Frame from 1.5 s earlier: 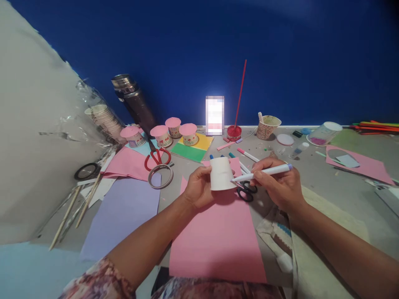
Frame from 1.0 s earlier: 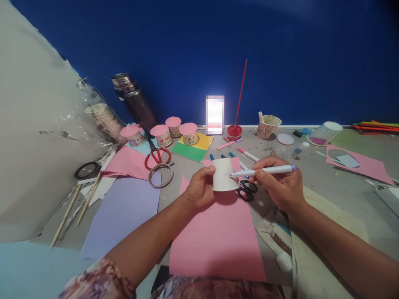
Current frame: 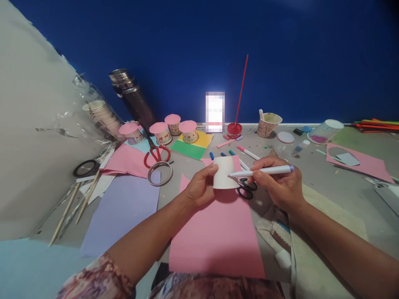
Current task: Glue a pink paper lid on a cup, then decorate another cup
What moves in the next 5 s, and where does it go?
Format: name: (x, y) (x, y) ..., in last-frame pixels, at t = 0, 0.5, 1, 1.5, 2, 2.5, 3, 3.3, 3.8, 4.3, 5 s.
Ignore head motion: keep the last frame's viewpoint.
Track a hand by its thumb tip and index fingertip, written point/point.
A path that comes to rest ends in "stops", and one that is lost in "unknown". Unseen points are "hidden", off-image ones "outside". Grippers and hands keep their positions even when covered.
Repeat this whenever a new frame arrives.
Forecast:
white marker with blue tip: (261, 172) (259, 177) (266, 164) (262, 170) (262, 168) (259, 173) (260, 169) (259, 173) (261, 169) (271, 159) (245, 121)
left hand: (220, 166)/(228, 161) (218, 164)/(228, 161) (214, 163)/(229, 160) (216, 163)/(229, 160) (216, 164)/(231, 161) (215, 163)/(229, 160) (214, 162)/(228, 160) (214, 162)/(228, 161) (215, 162)/(227, 161) (213, 160)/(223, 160) (212, 159)/(223, 159)
right hand: (249, 170)/(251, 174) (247, 176)/(249, 182) (258, 160)/(258, 163) (253, 166)/(253, 169) (253, 166)/(252, 169) (250, 171)/(251, 176) (253, 167)/(252, 170) (249, 172)/(250, 176) (254, 166)/(252, 170) (262, 154)/(266, 156) (255, 99)/(255, 122)

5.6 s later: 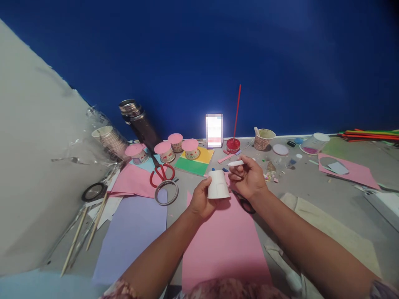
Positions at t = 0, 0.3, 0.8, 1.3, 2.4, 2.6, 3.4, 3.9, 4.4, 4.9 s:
white marker with blue tip: (236, 164) (251, 173) (254, 187) (250, 192) (249, 191) (247, 192) (249, 190) (250, 190) (251, 189) (254, 189)
right hand: (240, 153)/(243, 162) (248, 165)/(250, 173) (244, 189)/(244, 184) (241, 193)/(241, 189) (240, 190)/(240, 188) (239, 191)/(239, 189) (240, 189)/(240, 188) (241, 189)/(241, 187) stops

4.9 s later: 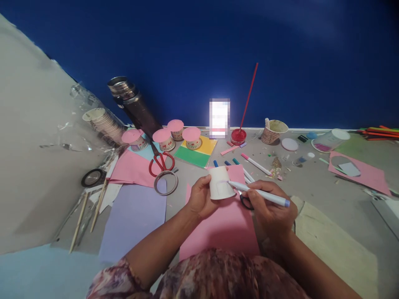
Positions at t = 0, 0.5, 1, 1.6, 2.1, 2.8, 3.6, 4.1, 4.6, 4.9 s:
left hand: (212, 175)/(226, 166) (211, 174)/(224, 167) (213, 176)/(226, 167) (212, 175)/(225, 166) (212, 175)/(224, 166) (212, 176)/(225, 167) (213, 176)/(226, 168) (212, 176)/(225, 168) (214, 176)/(223, 174) (215, 176)/(221, 174)

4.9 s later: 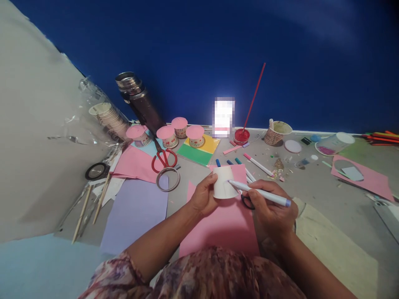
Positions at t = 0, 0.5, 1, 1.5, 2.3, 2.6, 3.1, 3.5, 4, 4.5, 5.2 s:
white marker with blue tip: (259, 192) (257, 195) (259, 196) (257, 196) (255, 200) (254, 199) (265, 190) (262, 191) (262, 194) (260, 195) (263, 189)
left hand: (218, 174)/(223, 172) (220, 175)/(226, 172) (220, 175)/(226, 173) (220, 175)/(226, 173) (219, 174)/(225, 174) (220, 174)/(225, 174) (216, 171)/(231, 171) (216, 173)/(232, 173) (216, 172)/(232, 173) (216, 172)/(232, 173) (215, 172)/(222, 171)
right hand: (247, 190)/(248, 187) (246, 192)/(246, 191) (247, 192)/(246, 191) (246, 193)/(244, 195) (246, 195)/(243, 202) (246, 195)/(244, 204) (256, 185)/(254, 188) (253, 186)/(251, 188) (251, 190)/(249, 194) (251, 192)/(249, 199) (255, 184)/(253, 187)

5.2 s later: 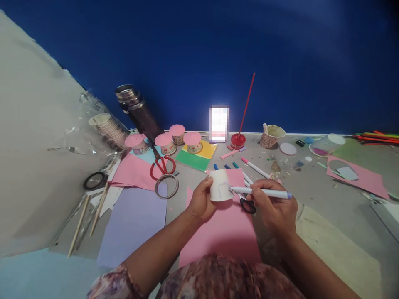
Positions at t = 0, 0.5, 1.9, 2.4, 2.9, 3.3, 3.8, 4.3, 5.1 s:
white paper cup: (219, 185) (218, 185) (212, 178) (216, 182) (218, 184) (218, 182) (216, 191) stops
white marker with blue tip: (260, 192) (251, 198) (266, 159) (256, 178) (251, 182) (269, 160) (268, 160) (262, 161) (249, 165)
blue marker cap: (216, 167) (216, 167) (216, 167) (216, 167) (216, 167) (216, 167) (216, 167) (215, 167) (225, 166)
left hand: (213, 176)/(220, 175) (215, 177)/(219, 176) (204, 171)/(213, 167) (210, 175)/(215, 167) (213, 177)/(217, 168) (221, 188)/(217, 171) (211, 173)/(221, 165) (212, 168)/(215, 168) (226, 168)/(227, 165)
right hand: (252, 187)/(250, 190) (241, 196)/(239, 199) (268, 155)/(269, 159) (250, 174)/(251, 175) (245, 179)/(244, 180) (270, 155)/(268, 160) (272, 153)/(267, 159) (265, 156)/(259, 160) (253, 162)/(246, 163)

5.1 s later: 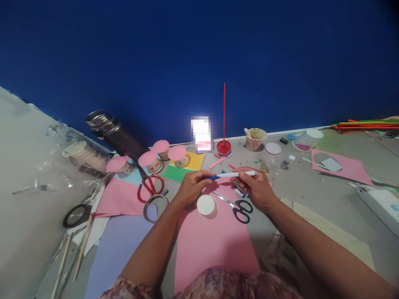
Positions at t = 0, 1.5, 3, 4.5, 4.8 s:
white marker with blue tip: (236, 174) (249, 167) stops
blue marker cap: (213, 178) (234, 162) stops
white marker with teal cap: (232, 186) (232, 186) (234, 177) (233, 175) (233, 178)
left hand: (213, 180)/(215, 176) (197, 206)/(198, 193) (197, 215)/(193, 196) (208, 203)/(203, 188) (207, 204)/(203, 187)
right hand: (238, 171)/(232, 172) (246, 171)/(241, 172) (245, 182)/(247, 184) (243, 181)/(245, 184) (240, 186)/(242, 185)

